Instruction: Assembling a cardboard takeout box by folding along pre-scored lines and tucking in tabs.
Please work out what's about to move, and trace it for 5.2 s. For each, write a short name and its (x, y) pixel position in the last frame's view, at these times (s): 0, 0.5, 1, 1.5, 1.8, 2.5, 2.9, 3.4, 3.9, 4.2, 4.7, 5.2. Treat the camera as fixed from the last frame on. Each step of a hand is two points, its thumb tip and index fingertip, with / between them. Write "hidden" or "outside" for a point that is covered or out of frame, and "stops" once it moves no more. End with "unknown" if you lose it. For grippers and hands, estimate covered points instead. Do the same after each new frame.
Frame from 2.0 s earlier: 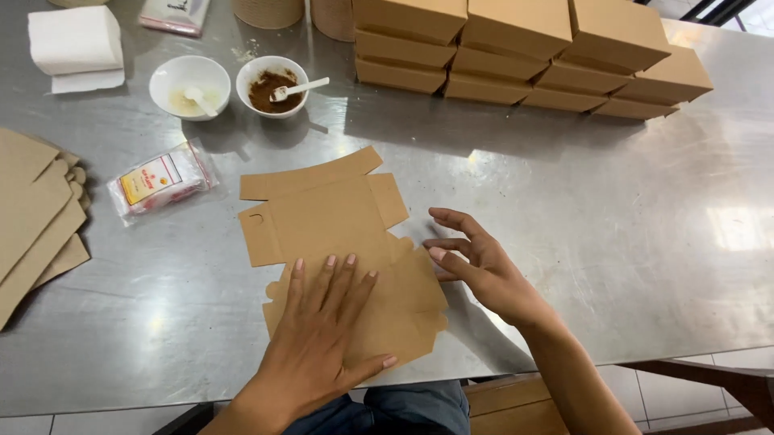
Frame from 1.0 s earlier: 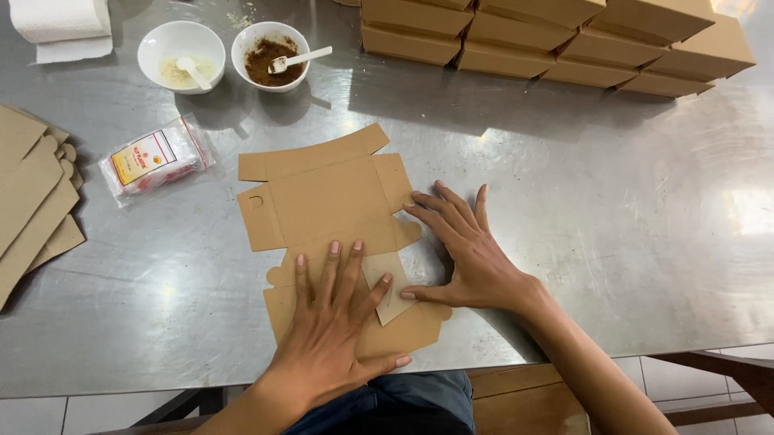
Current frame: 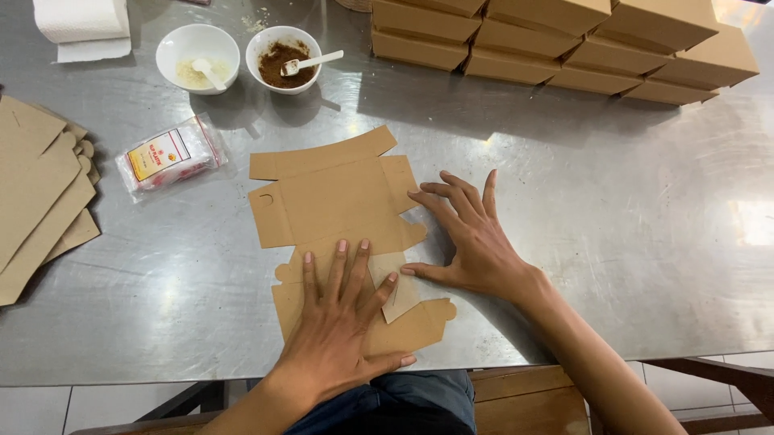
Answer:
left hand: (414, 360)/(396, 272) (403, 329)/(394, 280) (392, 312)/(392, 276) stops
right hand: (404, 274)/(412, 193) (413, 304)/(420, 221) (406, 282)/(416, 201) (397, 258)/(408, 187) (402, 277)/(408, 196) (412, 304)/(419, 215) (404, 282)/(417, 198) (395, 260)/(407, 183) (403, 283)/(413, 202) (410, 299)/(419, 211) (411, 305)/(419, 215) (396, 275)/(411, 196)

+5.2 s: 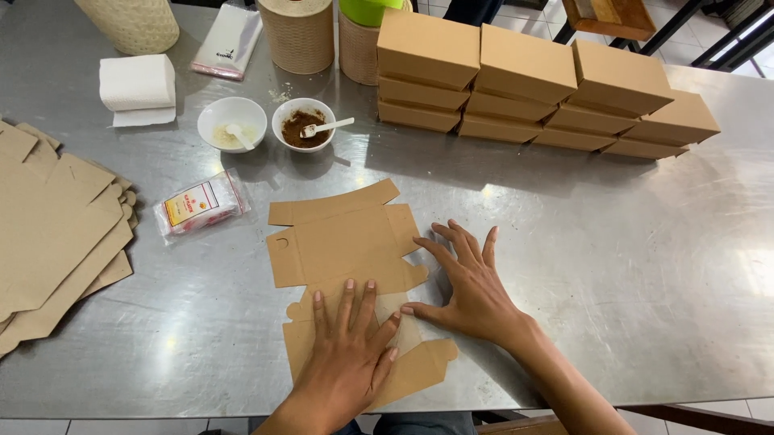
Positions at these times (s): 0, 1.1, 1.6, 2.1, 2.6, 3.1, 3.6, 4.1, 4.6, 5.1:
left hand: (395, 350)/(397, 315) (395, 349)/(396, 316) (347, 362)/(338, 315) (312, 397)/(282, 336) (334, 396)/(324, 329) (318, 325)/(319, 318) (336, 328)/(321, 305) (346, 363)/(325, 301) (348, 369)/(326, 306) (331, 323)/(324, 302)
right hand: (402, 313)/(415, 239) (416, 337)/(427, 261) (401, 300)/(406, 243) (397, 315)/(321, 296) (395, 309)/(315, 301) (387, 299)/(343, 308) (384, 300)/(344, 315) stops

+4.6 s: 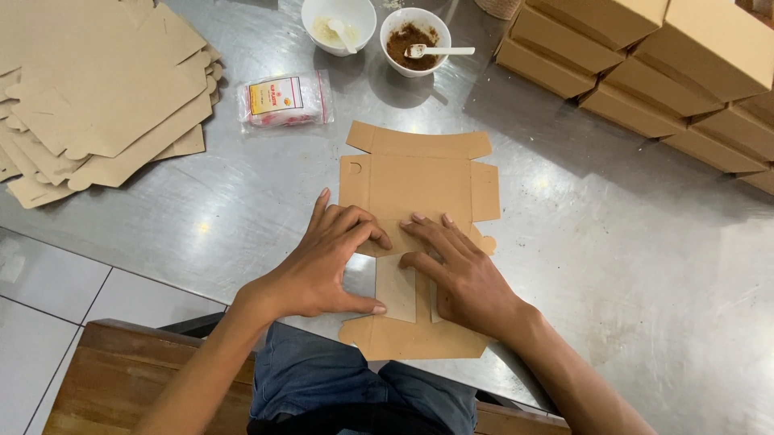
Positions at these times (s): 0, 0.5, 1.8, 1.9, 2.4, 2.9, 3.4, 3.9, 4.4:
left hand: (390, 318)/(381, 248) (382, 267)/(381, 243) (385, 271)/(391, 245) (385, 263)/(390, 244) (388, 296)/(393, 247) (387, 307)/(395, 248) (386, 276)/(391, 248) (386, 269)/(393, 242) (386, 308)/(398, 249)
right hand: (438, 261)/(400, 264) (439, 261)/(402, 266) (450, 263)/(408, 259) (451, 262)/(408, 259) (447, 262)/(406, 258) (447, 264)/(407, 258) (452, 267)/(407, 259) (451, 263)/(408, 259) (457, 270)/(409, 261)

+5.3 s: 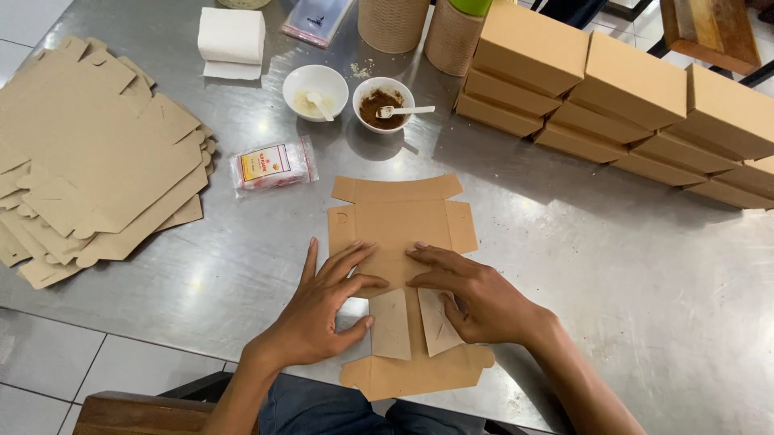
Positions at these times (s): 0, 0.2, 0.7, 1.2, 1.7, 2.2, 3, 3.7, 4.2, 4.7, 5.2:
brown cardboard takeout box blank: (404, 278) (403, 278) (407, 299) (433, 247) (409, 280) (435, 262) (412, 269) (400, 255) stops
left hand: (371, 318)/(388, 289) (363, 330)/(380, 306) (372, 319)/(366, 322) (399, 194)/(385, 201) (449, 220)/(451, 208) (442, 206)/(424, 182) (455, 284)/(461, 225) (445, 313)/(470, 225) (442, 317)/(469, 218) stops
right hand: (447, 291)/(411, 285) (456, 300)/(421, 292) (495, 300)/(486, 293) (489, 349)/(458, 300) (516, 243)/(496, 240) (538, 235)/(532, 225) (505, 241)/(503, 245) (468, 266)/(465, 251) (462, 313)/(490, 196) (459, 280)/(493, 191) (470, 239)/(497, 190)

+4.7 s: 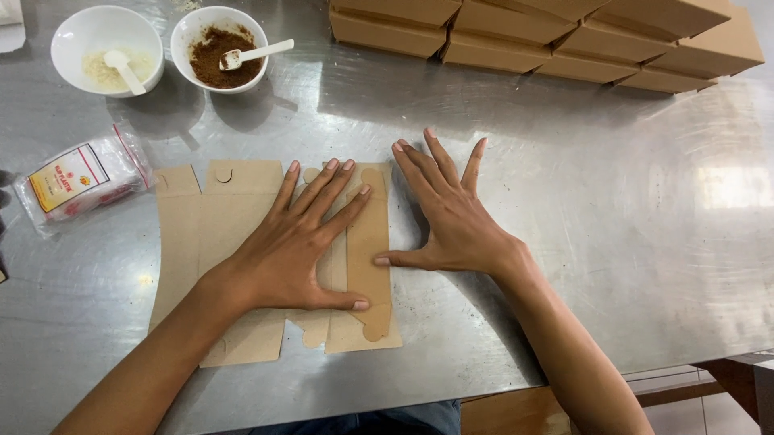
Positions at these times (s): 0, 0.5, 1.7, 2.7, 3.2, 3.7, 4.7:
right hand: (376, 266)/(395, 145) (380, 213)/(401, 142) (381, 296)/(394, 150) (375, 227)/(388, 160) (374, 236)/(387, 160) (380, 292)/(388, 158) (376, 230)/(401, 144)

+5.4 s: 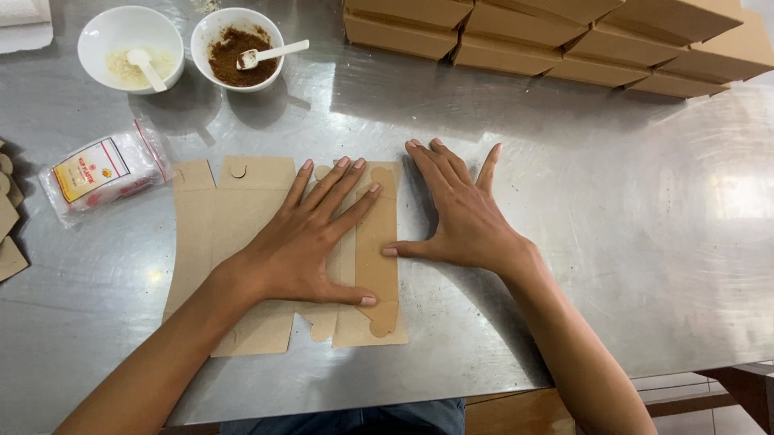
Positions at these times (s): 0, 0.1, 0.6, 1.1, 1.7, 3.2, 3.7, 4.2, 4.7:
right hand: (383, 255)/(409, 141) (384, 265)/(408, 144) (387, 298)/(401, 152) (379, 262)/(403, 146) (391, 205)/(407, 147) (376, 269)/(400, 146) (380, 225)/(403, 144) (380, 239)/(408, 137) (384, 292)/(400, 145)

